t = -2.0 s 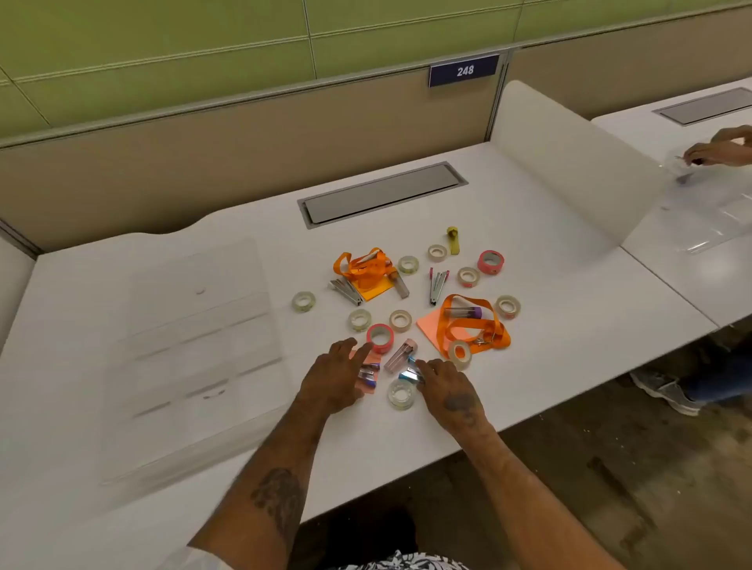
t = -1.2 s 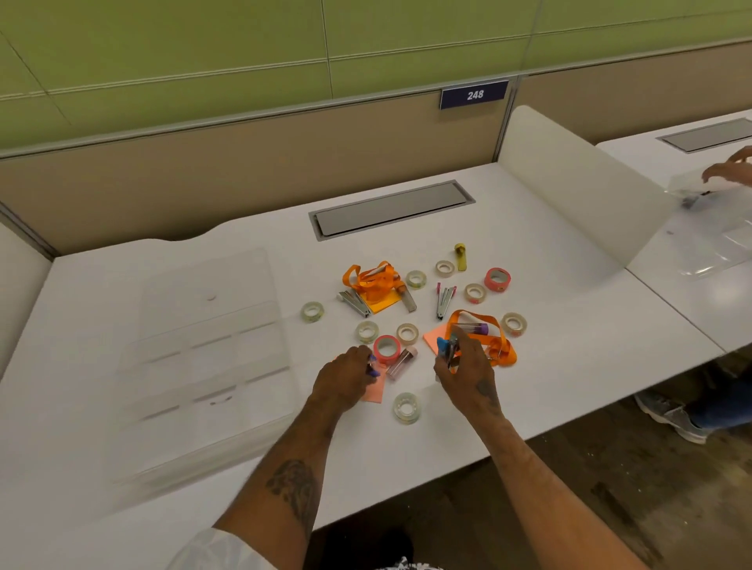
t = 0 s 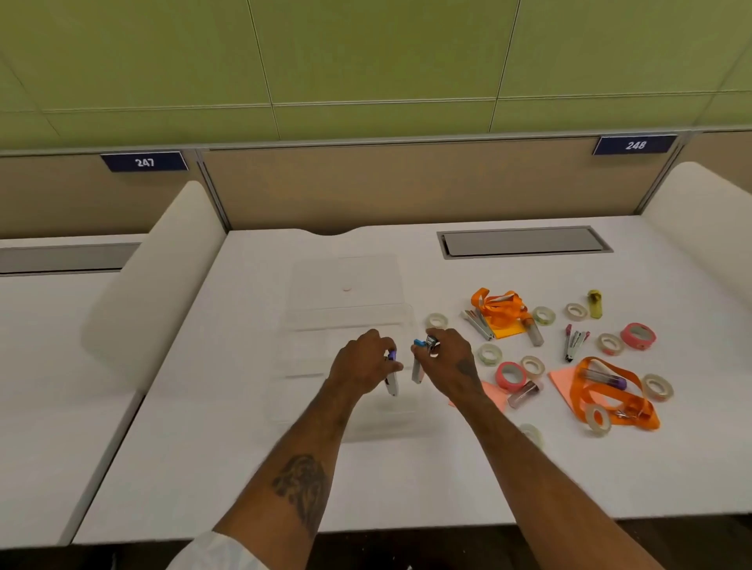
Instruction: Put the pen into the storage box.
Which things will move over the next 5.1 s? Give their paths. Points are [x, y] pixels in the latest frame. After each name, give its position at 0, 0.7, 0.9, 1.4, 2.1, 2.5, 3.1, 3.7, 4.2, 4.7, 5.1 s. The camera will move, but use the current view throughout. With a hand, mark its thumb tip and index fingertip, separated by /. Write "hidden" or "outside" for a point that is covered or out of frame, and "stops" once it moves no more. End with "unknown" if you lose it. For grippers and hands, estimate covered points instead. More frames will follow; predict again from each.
purple-tipped metal stapler: [391, 373] [386, 392] stops
blue-tipped metal stapler: [418, 361] [410, 387] stops
white-tipped metal stapler: [477, 323] [477, 323] [477, 323] [477, 323] [477, 323] [477, 323] [477, 323] [483, 320] [474, 312] [463, 304] [454, 296]
pink-tipped metal stapler: [575, 343] [575, 343] [575, 343] [575, 343] [575, 343] [575, 343] [575, 343] [566, 315] [562, 308] [558, 308] [500, 299]
left hand: [402, 362]/[390, 353] [380, 360]/[376, 338] [374, 352]/[367, 319] [381, 344]/[362, 302] [465, 341]/[450, 301] [509, 329]/[486, 294] [495, 322]/[468, 300] [492, 320]/[470, 303] [486, 321]/[477, 303] [483, 315]/[475, 293] [454, 286]/[447, 281]
right hand: [413, 345]/[429, 333] [401, 371]/[421, 360] [408, 358]/[425, 347] [406, 343]/[423, 304] [500, 353]/[521, 326] [554, 345]/[568, 324] [568, 333]/[587, 325] [567, 316]/[571, 310] [563, 307]/[562, 300] [556, 303]/[555, 296] [502, 287]/[499, 282]

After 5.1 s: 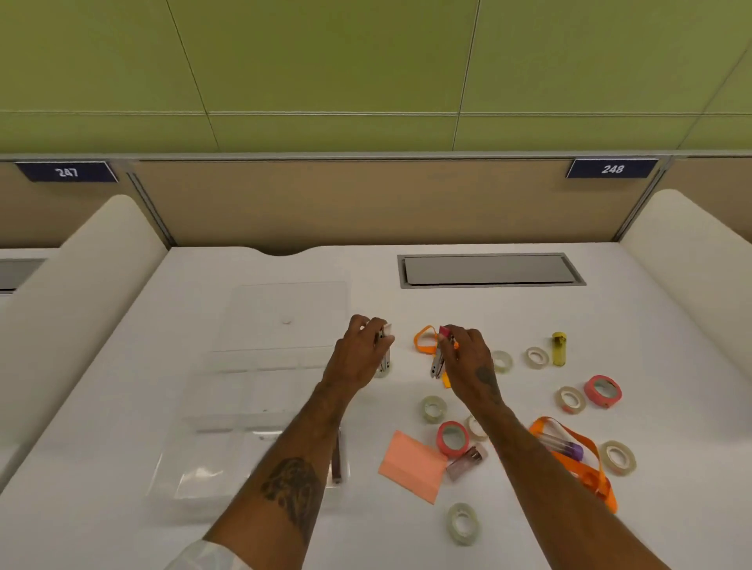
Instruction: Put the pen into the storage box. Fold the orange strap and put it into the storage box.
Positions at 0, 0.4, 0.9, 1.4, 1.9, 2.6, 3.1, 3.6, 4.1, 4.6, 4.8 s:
white-tipped metal stapler: [385, 349] [316, 365] [305, 425] [309, 453] stops
pink-tipped metal stapler: [441, 351] [362, 368] [340, 403] [338, 422] [323, 453] stops
orange lanyard strap: [427, 341] [427, 341] [427, 341] [427, 341] [427, 341] [427, 341] [427, 341] [427, 341] [427, 341] [454, 343] [451, 321]
left hand: [388, 335]/[384, 327] [313, 348]/[311, 338] [313, 419]/[299, 401] [314, 438]/[298, 421] [288, 419]/[273, 372] [288, 412]/[271, 355] [341, 405]/[330, 351] [404, 364]/[391, 323] [432, 349]/[429, 316] [420, 334]/[419, 329] [416, 308]/[415, 313]
right hand: [443, 338]/[442, 331] [358, 351]/[364, 340] [329, 388]/[345, 375] [323, 413]/[343, 396] [313, 438]/[335, 428] [329, 411]/[366, 360] [389, 407]/[426, 372] [458, 365]/[475, 362] [476, 336]/[481, 322] [478, 326]/[474, 324] [477, 307]/[472, 303]

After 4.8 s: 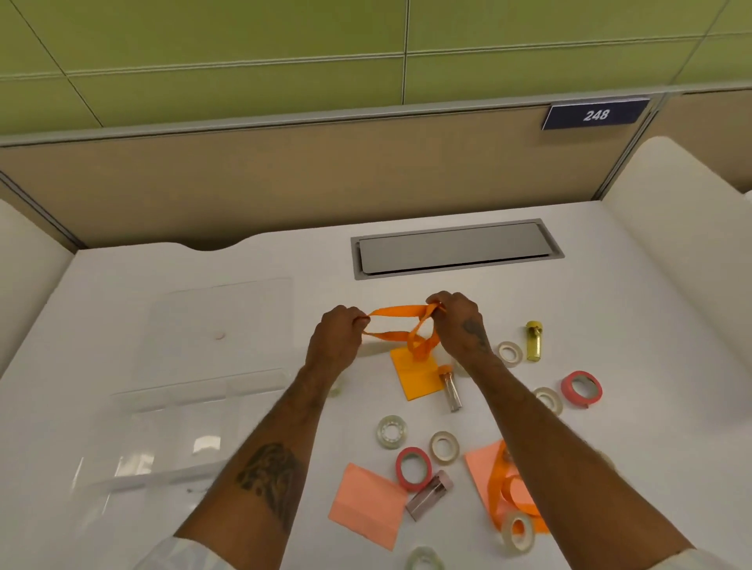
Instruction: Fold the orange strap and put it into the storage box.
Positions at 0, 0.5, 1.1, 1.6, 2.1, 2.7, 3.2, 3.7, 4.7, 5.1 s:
orange lanyard strap: [407, 328] [307, 359] [141, 424] [118, 416] [179, 386] [220, 397] [244, 409] [238, 409] [252, 417] [258, 420]
left hand: [363, 316]/[364, 319] [212, 307]/[227, 302] [157, 358]/[166, 345] [136, 391]/[152, 334] [167, 373]/[180, 361] [169, 359]/[197, 348] [215, 409]/[202, 371] [214, 410]/[199, 371] [281, 430]/[267, 369] [432, 460]/[416, 395]
right hand: [437, 308]/[431, 302] [383, 303]/[373, 297] [147, 405]/[150, 370] [118, 366]/[131, 352] [197, 366]/[200, 348] [208, 394]/[225, 395] [241, 400]/[260, 407] [231, 414]/[253, 401] [336, 440]/[370, 387] [493, 481]/[514, 446]

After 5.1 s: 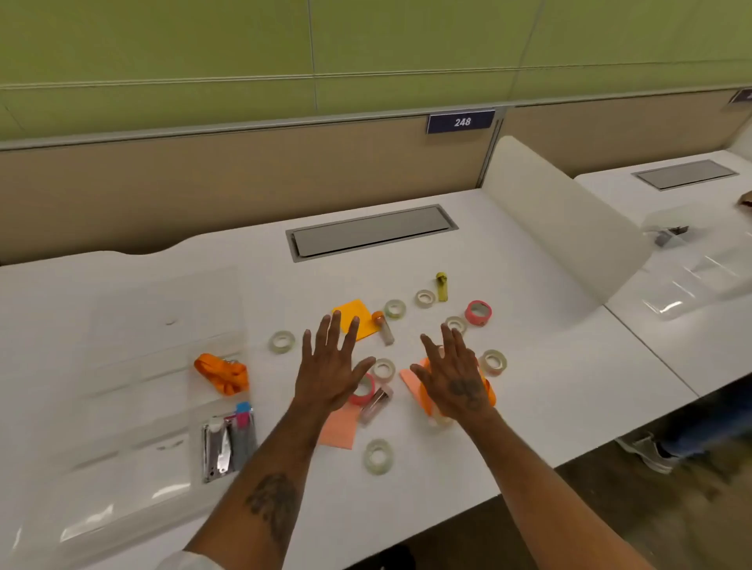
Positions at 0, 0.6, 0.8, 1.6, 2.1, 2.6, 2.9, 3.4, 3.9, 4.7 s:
orange lanyard strap: [454, 397] [454, 397] [453, 375] [434, 335] [400, 292] [283, 335] [212, 346] [163, 361] [196, 331] [206, 368]
left hand: [371, 359]/[353, 318] [450, 373]/[421, 370] [443, 382]/[420, 372] [408, 331]/[403, 321] [397, 305]/[386, 285] [294, 336]/[257, 285] [214, 346]/[211, 320] [158, 363]/[160, 359] [163, 343]/[162, 331] [176, 375]/[163, 344]
right hand: [418, 370]/[431, 349] [471, 383]/[489, 375] [482, 380]/[479, 385] [452, 309]/[448, 308] [405, 300]/[395, 298] [292, 331]/[287, 329] [218, 338]/[213, 312] [166, 386]/[166, 358] [195, 346]/[203, 349] [208, 383]/[203, 342]

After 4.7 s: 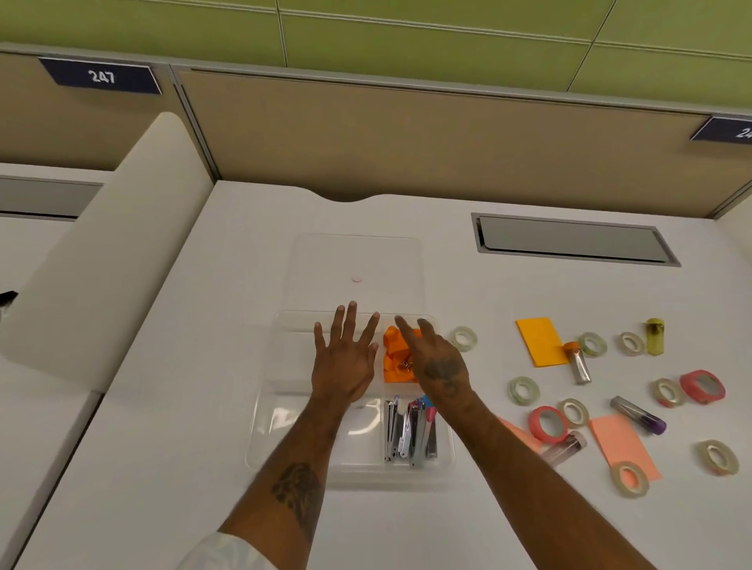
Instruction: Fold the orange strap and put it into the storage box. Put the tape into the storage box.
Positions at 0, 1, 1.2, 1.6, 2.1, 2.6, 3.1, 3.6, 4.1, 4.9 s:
red tape roll: [548, 424] [548, 424] [548, 424] [548, 424] [548, 424] [548, 424] [548, 424] [550, 423] [523, 385] [354, 433]
red tape roll: [703, 385] [703, 385] [703, 385] [703, 385] [703, 385] [703, 385] [695, 376] [684, 366] [601, 347] [437, 391]
left hand: [378, 346]/[370, 310] [382, 346]/[372, 312] [393, 346]/[379, 306] [466, 369]/[450, 316] [549, 399]/[536, 350] [559, 415]/[568, 382] [553, 444]/[573, 407] [555, 434]/[564, 406] [545, 406]/[534, 368] [367, 457]/[358, 415]
right hand: [399, 361]/[402, 319] [408, 365]/[411, 356] [420, 362]/[430, 329] [504, 384]/[528, 345] [610, 397]/[619, 356] [662, 395]/[668, 360] [704, 404]/[688, 376] [703, 384]/[710, 358] [613, 368]/[619, 337] [427, 420]/[438, 378]

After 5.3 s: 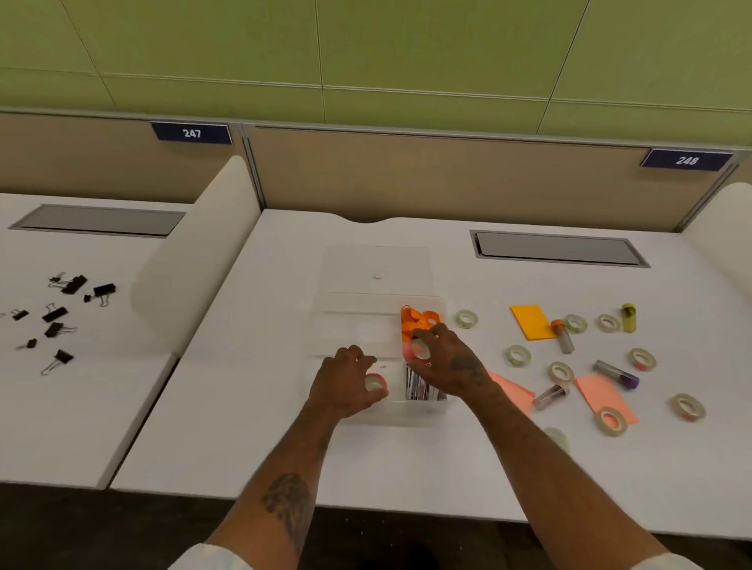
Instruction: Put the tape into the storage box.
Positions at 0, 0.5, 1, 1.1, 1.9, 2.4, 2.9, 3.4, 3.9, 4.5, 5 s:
red tape roll: [417, 349] [382, 364] stops
clear tube with pink cap: [550, 397] [550, 397] [550, 397] [550, 397] [550, 397] [550, 397] [550, 397] [557, 393] [551, 380] [456, 311] [373, 311]
clear tube with purple cap: [616, 374] [616, 374] [616, 374] [616, 374] [616, 374] [616, 374] [616, 374] [625, 359] [612, 344] [509, 317] [413, 302]
left hand: [386, 385]/[373, 355] [362, 371]/[344, 331] [370, 368]/[354, 322] [374, 368]/[358, 321] [434, 366]/[423, 319] [530, 373]/[519, 327] [571, 393]/[553, 351] [576, 403]/[549, 381] [564, 385]/[550, 373] [463, 309]/[458, 294] [380, 314]/[373, 299]
right hand: [410, 356]/[415, 333] [377, 359]/[385, 322] [396, 347]/[410, 312] [400, 349]/[415, 312] [482, 356]/[500, 327] [585, 368]/[595, 347] [622, 389]/[622, 367] [631, 370]/[634, 358] [612, 342]/[618, 329] [509, 309]/[510, 300] [408, 303]/[412, 293]

